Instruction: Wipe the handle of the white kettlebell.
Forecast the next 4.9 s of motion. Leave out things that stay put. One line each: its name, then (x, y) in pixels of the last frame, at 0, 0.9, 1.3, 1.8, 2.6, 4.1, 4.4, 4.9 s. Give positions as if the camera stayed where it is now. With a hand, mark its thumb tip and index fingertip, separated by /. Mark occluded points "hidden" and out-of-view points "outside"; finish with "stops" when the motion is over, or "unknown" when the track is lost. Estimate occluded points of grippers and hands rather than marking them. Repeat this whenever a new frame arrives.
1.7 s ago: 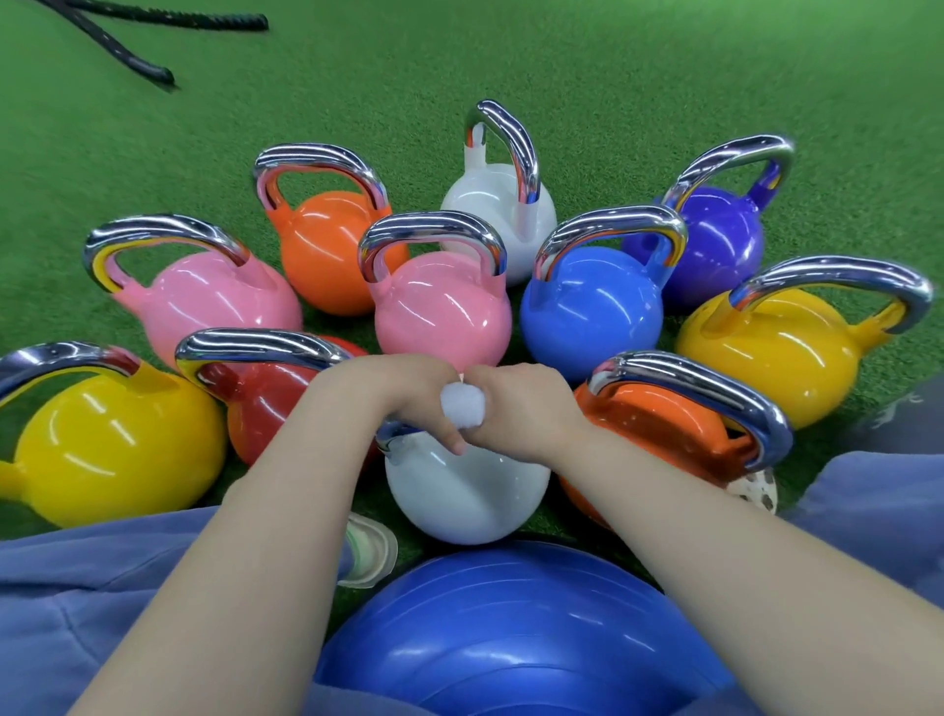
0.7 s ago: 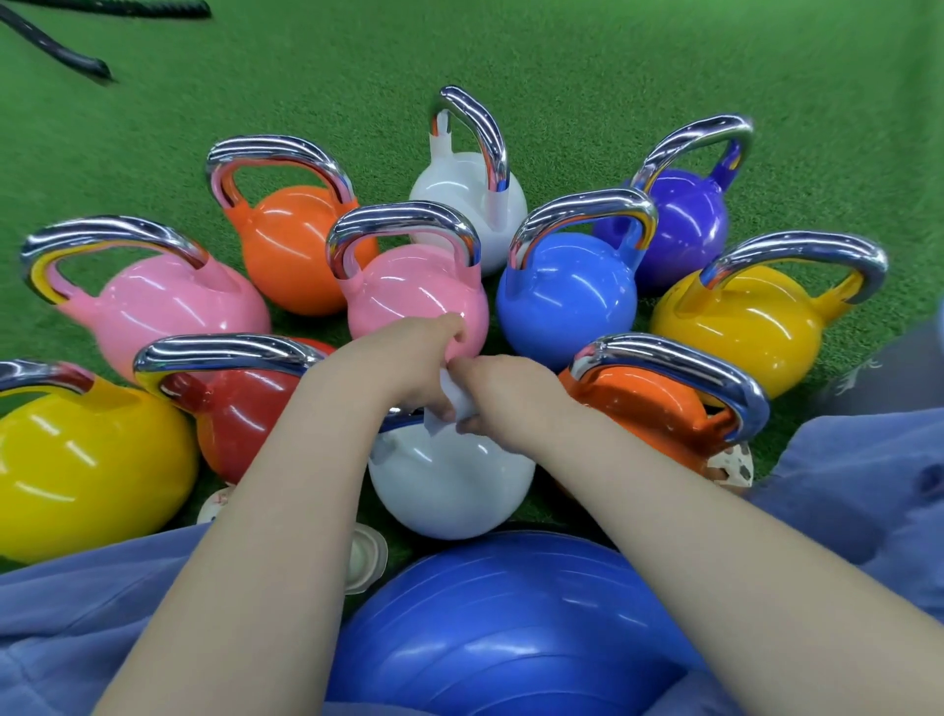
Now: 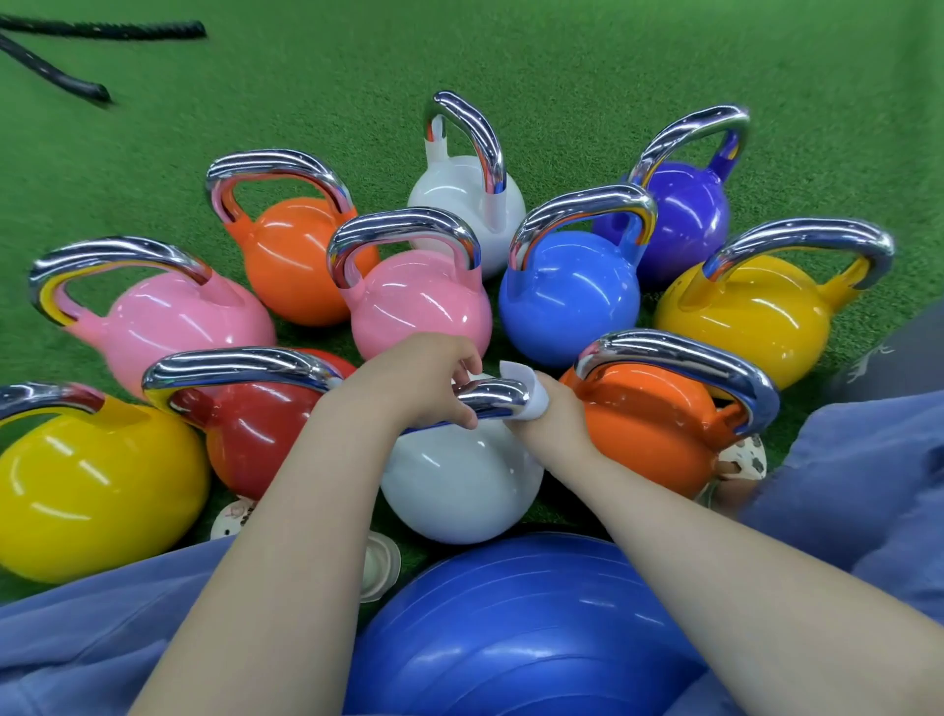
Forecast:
white cleaning wipe: (527, 391) (539, 399) (547, 404) (517, 433) (526, 423) (538, 417) (539, 415) (545, 406)
left hand: (476, 423)/(481, 369) (493, 417)/(487, 378) (497, 420)/(491, 382) (492, 419)/(486, 383) (489, 483)/(490, 462) (538, 528)/(529, 462) (502, 479)/(510, 446) (491, 494)/(497, 444)
right hand: (500, 400)/(502, 397) (503, 405)/(513, 374) (503, 413)/(506, 404) (459, 439)/(504, 416) (475, 423)/(519, 433) (511, 421)/(501, 409) (511, 423)/(511, 408) (508, 410)/(522, 390)

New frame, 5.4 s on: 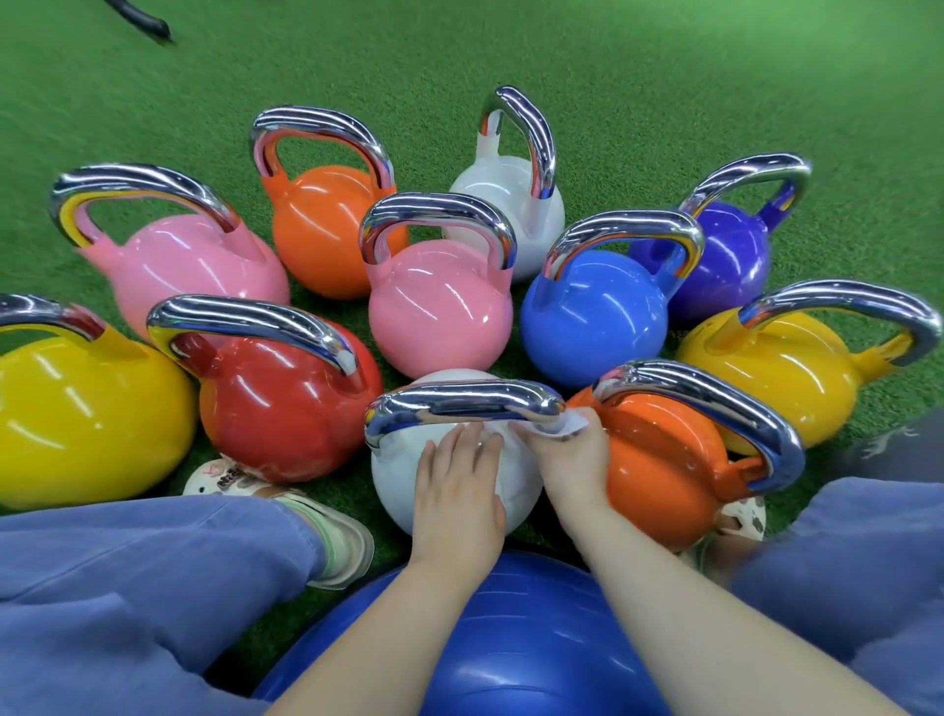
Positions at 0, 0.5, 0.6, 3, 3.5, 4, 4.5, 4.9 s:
white cleaning wipe: (561, 425) (557, 427) (546, 460) hidden (533, 415) (447, 402) (413, 406) (386, 415)
left hand: (492, 529)/(495, 454) (490, 548)/(486, 459) (490, 534)/(486, 452) (548, 412)/(538, 399) (541, 436)/(503, 436) (434, 442)/(424, 422) (404, 423)/(401, 419) (424, 436)/(415, 409)
right hand: (499, 422)/(524, 421) (515, 426)/(522, 417) (519, 434)/(515, 408) (550, 442)/(538, 434) (561, 399)/(531, 367) (444, 370)/(475, 401) (412, 370)/(458, 408) (417, 367)/(425, 402)

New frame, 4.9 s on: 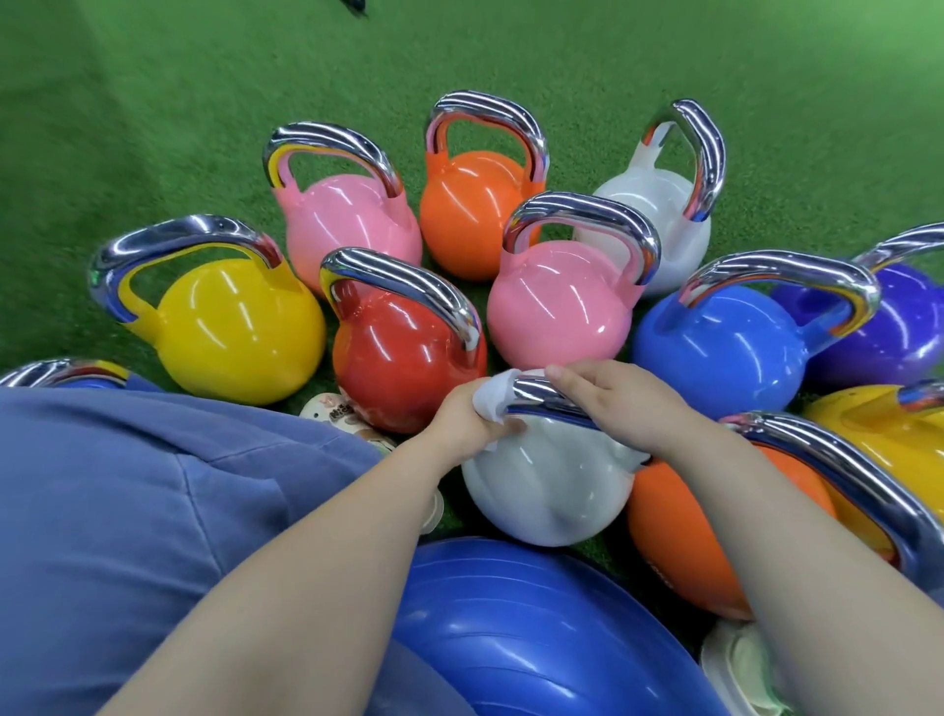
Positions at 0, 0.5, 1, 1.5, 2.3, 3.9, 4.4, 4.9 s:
white cleaning wipe: (494, 396) (567, 392) (513, 394) (474, 416) (484, 414) hidden (502, 412) (486, 416)
left hand: (526, 425)/(521, 398) (535, 400)/(542, 402) (502, 407)/(511, 398) (505, 457)/(499, 388) (488, 430)/(492, 410) unknown
right hand: (545, 360)/(539, 395) (566, 349)/(534, 361) (511, 394)/(512, 380) (490, 410)/(491, 390) (515, 492)/(506, 480) (555, 464)/(537, 468) (554, 474)/(533, 486) (505, 448)/(503, 401)

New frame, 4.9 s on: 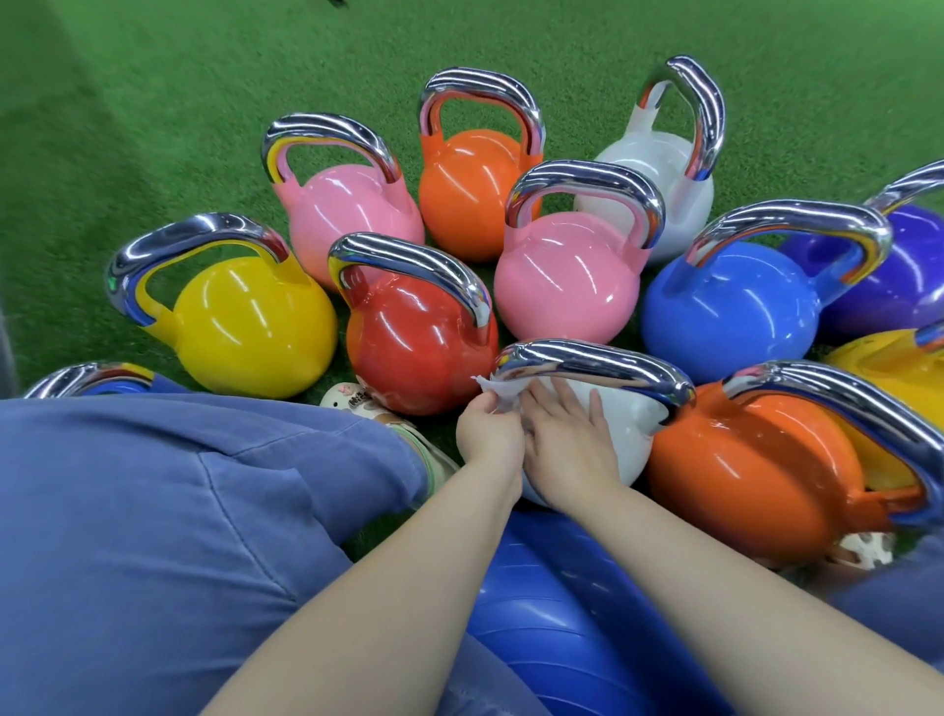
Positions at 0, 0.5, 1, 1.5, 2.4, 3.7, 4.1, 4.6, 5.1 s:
white cleaning wipe: (503, 390) (509, 388) (507, 392) (499, 390) (494, 376) (495, 387) (495, 379) (489, 375) (494, 397)
left hand: (516, 412)/(504, 390) (502, 412)/(502, 392) (500, 416)/(517, 391) (481, 401)/(484, 373) (495, 409)/(520, 368) (479, 400)/(511, 376) (511, 397)/(508, 381) (474, 368)/(492, 382) (502, 402)/(499, 386)
right hand: (524, 418)/(518, 374) (506, 392)/(508, 389) (525, 435)/(526, 402) (525, 472)/(523, 441) (565, 414)/(570, 400) (510, 496)/(526, 424) (543, 419)/(557, 370) (584, 415)/(557, 401) (665, 373)/(637, 361)

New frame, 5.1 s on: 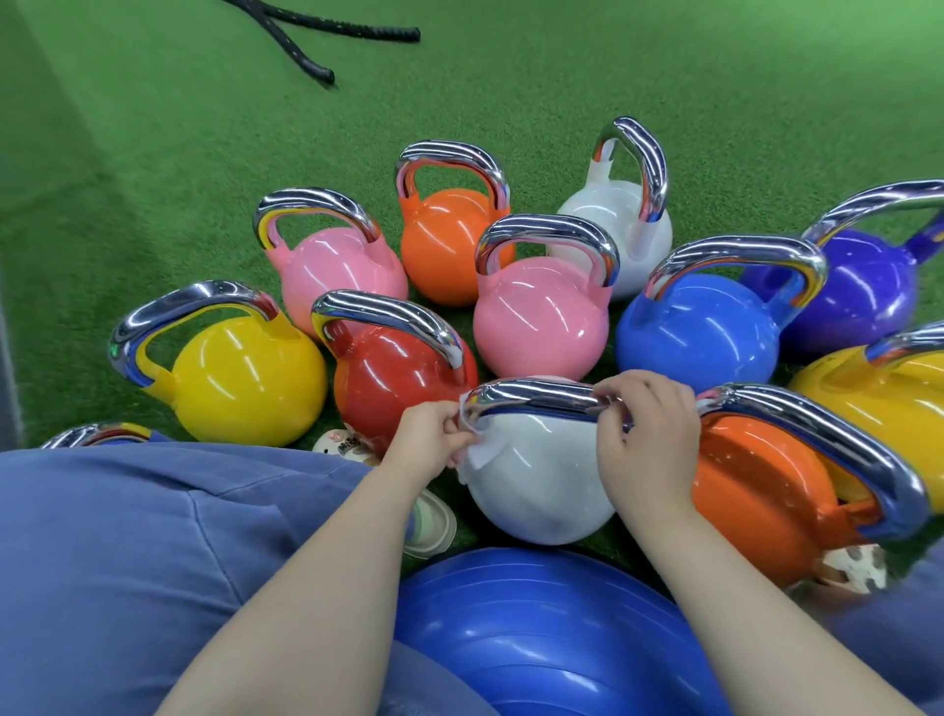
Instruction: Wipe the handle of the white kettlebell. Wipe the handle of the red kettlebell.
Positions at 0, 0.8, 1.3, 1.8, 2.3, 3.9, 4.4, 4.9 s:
white cleaning wipe: (472, 435) (498, 391) (495, 385) (577, 391) hidden hidden (456, 353) (447, 355)
left hand: (479, 439)/(476, 424) (507, 390)/(507, 402) (620, 426)/(614, 380) (653, 439)/(665, 409) (628, 378)/(608, 387) unknown
right hand: (617, 403)/(595, 392) (645, 399)/(608, 411) (671, 393)/(622, 390) (694, 393)/(643, 381) (615, 324)/(592, 326) (469, 328)/(460, 326) (489, 352)/(484, 342) (507, 338)/(501, 354)

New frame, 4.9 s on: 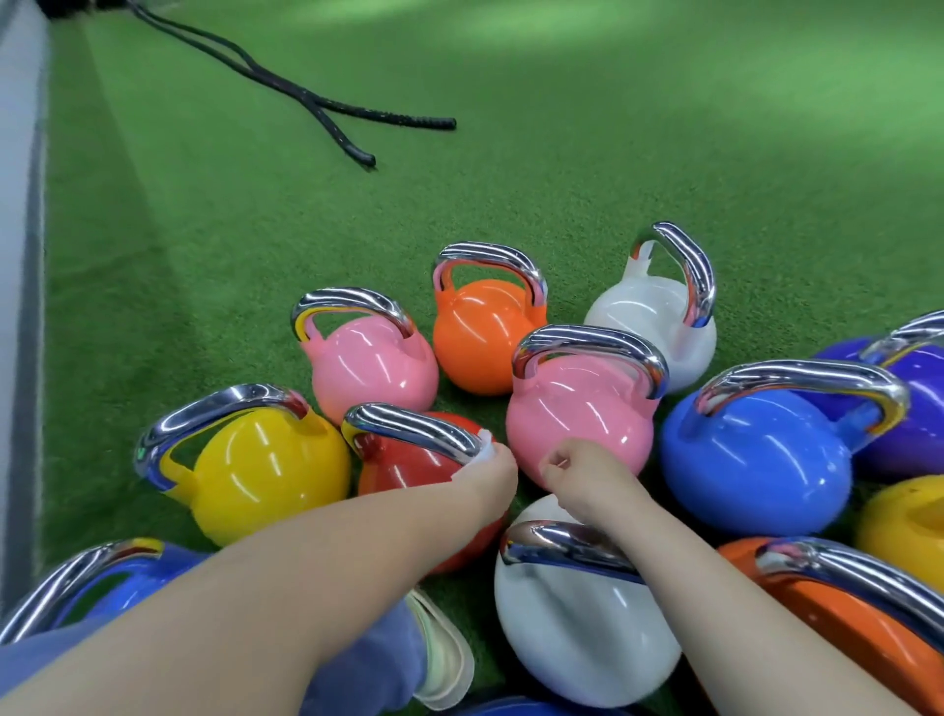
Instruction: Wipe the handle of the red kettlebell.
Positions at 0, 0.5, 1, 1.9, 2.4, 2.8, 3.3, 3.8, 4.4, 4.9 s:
white cleaning wipe: (478, 458) (455, 440) (454, 445) (365, 420) (380, 448) (363, 430) (408, 426) (352, 428) (347, 454) (360, 456)
left hand: (482, 510)/(487, 486) (483, 478)/(503, 473) (444, 455)/(450, 416) (364, 426)/(375, 413) (384, 435)/(388, 441) (385, 432)/(372, 422) (388, 423)/(392, 396) (365, 417)/(356, 421) (375, 462)/(360, 419) (359, 452)/(359, 403)
right hand: (549, 462)/(543, 481) (526, 454)/(515, 462) (479, 433)/(470, 414) (361, 437)/(374, 424) (367, 451)/(378, 442) unknown

